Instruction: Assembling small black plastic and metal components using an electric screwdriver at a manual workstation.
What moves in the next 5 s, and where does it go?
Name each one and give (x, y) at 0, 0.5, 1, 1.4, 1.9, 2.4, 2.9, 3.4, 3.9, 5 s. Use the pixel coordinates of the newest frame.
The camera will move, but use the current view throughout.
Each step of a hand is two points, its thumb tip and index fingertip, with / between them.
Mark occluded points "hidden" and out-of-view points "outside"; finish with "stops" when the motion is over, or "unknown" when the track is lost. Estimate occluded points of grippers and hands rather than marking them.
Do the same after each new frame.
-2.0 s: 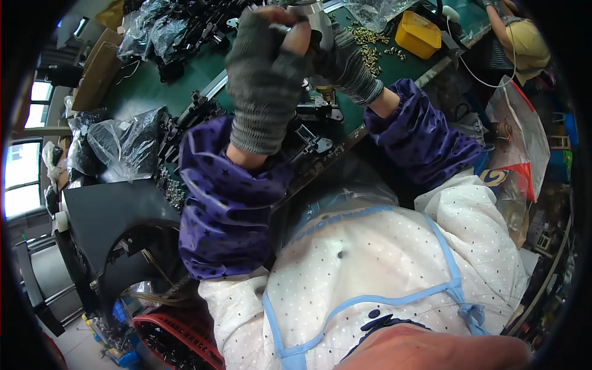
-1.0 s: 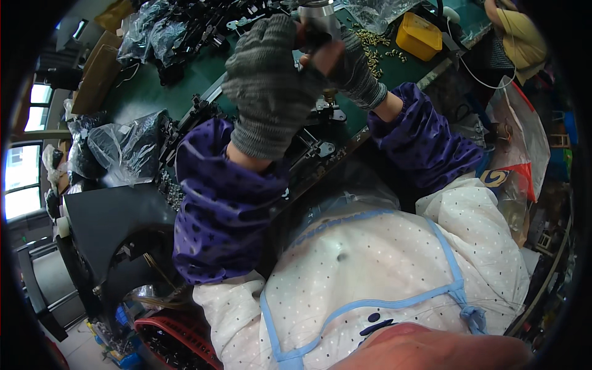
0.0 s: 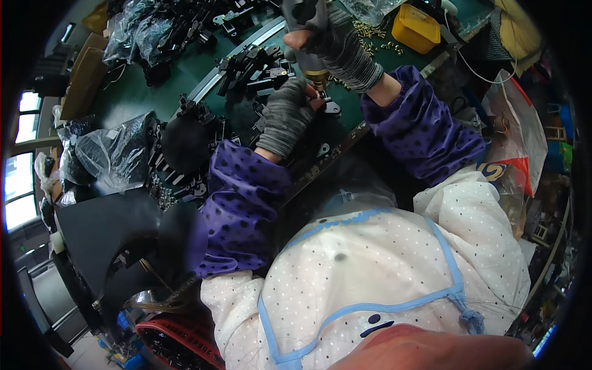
silver electric screwdriver: (306, 23) (263, 63) (264, 67) (259, 54) (263, 65) (256, 71) (262, 72) (271, 72) (280, 51) hidden
black hinge component with metal plate: (313, 153) (306, 159) (308, 156) (303, 175) (305, 164) (308, 156) (310, 156) (309, 154) stops
left hand: (320, 105)/(310, 95) (308, 144)/(296, 142) (310, 158)/(302, 144) (254, 116)/(237, 113) (303, 154)/(293, 148) (304, 156)/(299, 145) (312, 151)/(300, 140) (310, 148)/(302, 141) (310, 144)/(300, 136) (153, 116)/(150, 122)
right hand: (280, 35)/(286, 5) (259, 114)/(254, 90) (257, 120)/(252, 88) (251, 108)/(237, 72) (259, 114)/(257, 89) (241, 118)/(233, 81) (243, 125)/(239, 82) (256, 121)/(244, 77) (265, 88)/(246, 42) (372, 70)/(374, 69)

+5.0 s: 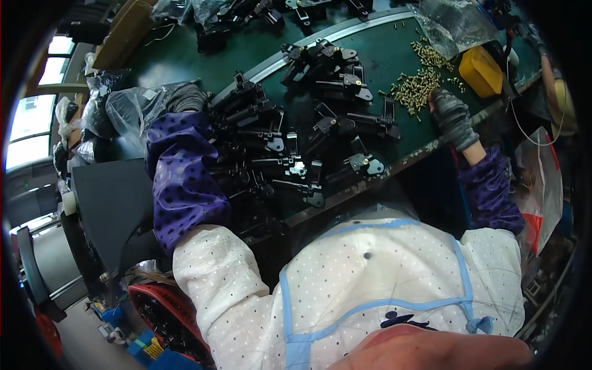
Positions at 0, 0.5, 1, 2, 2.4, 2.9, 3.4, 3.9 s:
silver electric screwdriver: hidden (330, 27) (330, 27) outside (431, 55) (426, 60) (418, 56) (408, 57)
left hand: (196, 83)/(192, 89) (328, 114)/(326, 111) (376, 122)/(381, 115) (384, 124)/(383, 110) (385, 126)/(382, 114) stops
right hand: (432, 98)/(433, 98) (428, 98)/(430, 95) (404, 114)/(399, 107) outside (431, 60)/(407, 36) (421, 71)/(401, 42) (410, 67)/(398, 39) (390, 74)/(386, 33)

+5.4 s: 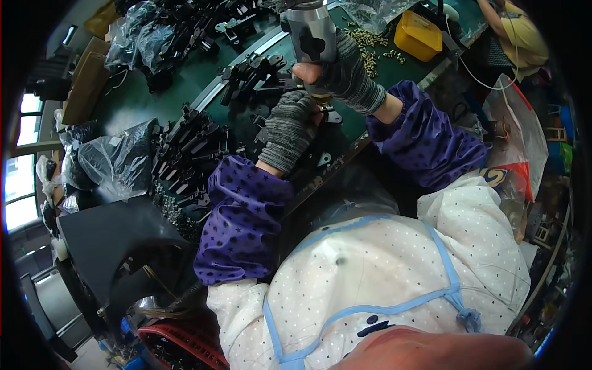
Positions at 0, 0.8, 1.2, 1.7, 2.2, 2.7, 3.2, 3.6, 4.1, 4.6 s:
silver electric screwdriver: (314, 39) (326, 3) outside (336, 0) (167, 24) (167, 24) (167, 24) outside outside (164, 40)
right hand: (286, 77)/(292, 38) (300, 20)/outside (306, 8)/outside (360, 6)/outside (403, 59)/(402, 54) (331, 112)/(326, 101) (329, 53)/(321, 34) outside outside (133, 33)/(133, 12)

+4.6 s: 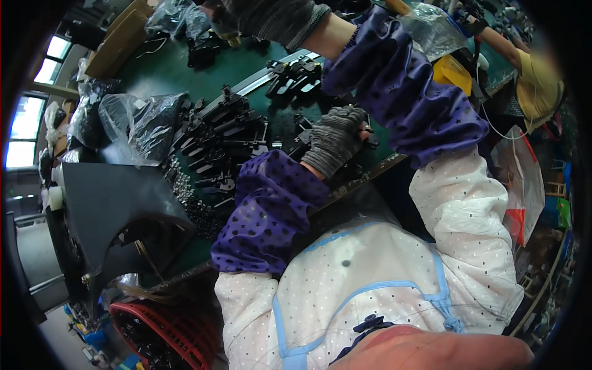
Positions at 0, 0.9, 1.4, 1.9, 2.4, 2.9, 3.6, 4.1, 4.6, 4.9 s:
silver electric screwdriver: (225, 17) (359, 5) (407, 54) (399, 74) (400, 71) (386, 72) (374, 44) (377, 27) stops
black hinge component with metal plate: (363, 136) (362, 136) (361, 138) (361, 138) (362, 137) (360, 141) (355, 132) (354, 124) (337, 132) (339, 124)
black hinge component with metal plate: (346, 172) (346, 172) (346, 172) (346, 172) (346, 172) (346, 172) (346, 172) (346, 172) (346, 172) (330, 161)
left hand: (364, 137)/(357, 125) (366, 136)/(361, 124) (361, 137)/(360, 122) (363, 137)/(356, 128) (363, 136)/(356, 128) (361, 139)/(354, 130) (357, 136)/(352, 127) (349, 131)/(349, 118) (326, 181)/(320, 131) (333, 172)/(336, 133)
right hand: outside outside (399, 64)/(381, 34) (390, 86)/(379, 59) (397, 89)/(376, 58) (373, 91)/(360, 65) (356, 76)/(376, 47) (381, 77)/(388, 34) (351, 137)/(325, 100) (338, 132)/(321, 95)

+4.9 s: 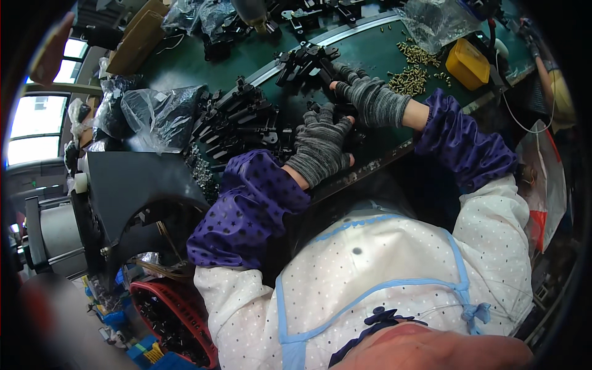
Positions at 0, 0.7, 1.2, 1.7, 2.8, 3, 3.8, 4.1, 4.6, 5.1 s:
silver electric screwdriver: (252, 11) (252, 11) (252, 11) (252, 11) (252, 11) (252, 11) (252, 11) (252, 11) (252, 11) outside
bunch of black hinge components: (310, 67) (319, 16) (287, 28) (288, 30) (274, 27) (274, 27) hidden hidden hidden hidden
row of black hinge components: (236, 122) (236, 122) (236, 122) (236, 122) (307, 117) (318, 113) stops
black hinge component with metal plate: hidden hidden hidden hidden hidden (293, 68) (298, 65) (294, 61) (294, 59) (313, 65)
left hand: (345, 159)/(347, 120) (305, 33)/(300, 9) (295, 64)/(287, 26) (267, 40)/(259, 15) (341, 164)/(333, 114) (233, 88)/(222, 84) (297, 68)/(286, 63) (295, 64)/(282, 63) (298, 66)/(288, 66) (316, 66)/(308, 64)
right hand: (350, 119)/(332, 82) (332, 7)/outside (302, 39)/(286, 18) (328, 17)/(322, 3) (283, 92)/(274, 74) (362, 79)/(359, 59) (328, 60)/(327, 56) (288, 55)/(286, 53) (301, 48)/(295, 47) (290, 7)/outside

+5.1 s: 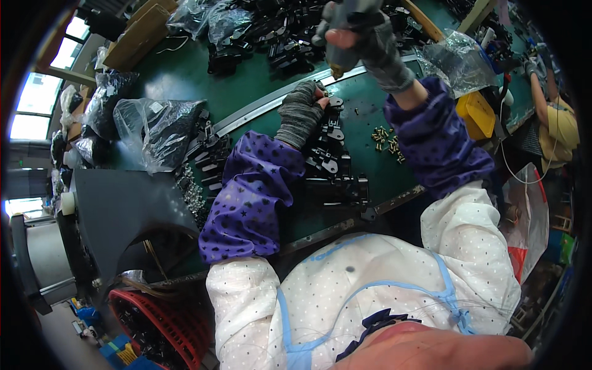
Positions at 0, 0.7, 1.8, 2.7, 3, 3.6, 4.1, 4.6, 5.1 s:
silver electric screwdriver: (348, 30) (335, 39) (332, 16) (335, 36) stops
black hinge component with metal plate: (324, 100) (325, 101) (312, 102) stops
left hand: (326, 100)/(318, 97) (325, 99)/(320, 94) (319, 101)/(309, 87) (287, 128)/(288, 113) (320, 124)/(318, 113) (324, 137)/(319, 126) (328, 130)/(318, 123) stops
right hand: (320, 40)/(328, 11) (324, 27)/(319, 13) (326, 51)/(318, 26) (363, 126)/(361, 121) (347, 113)/(341, 111) (329, 125)/(329, 115) (354, 83)/(358, 57) (353, 121)/(356, 114) (347, 118)/(352, 114)

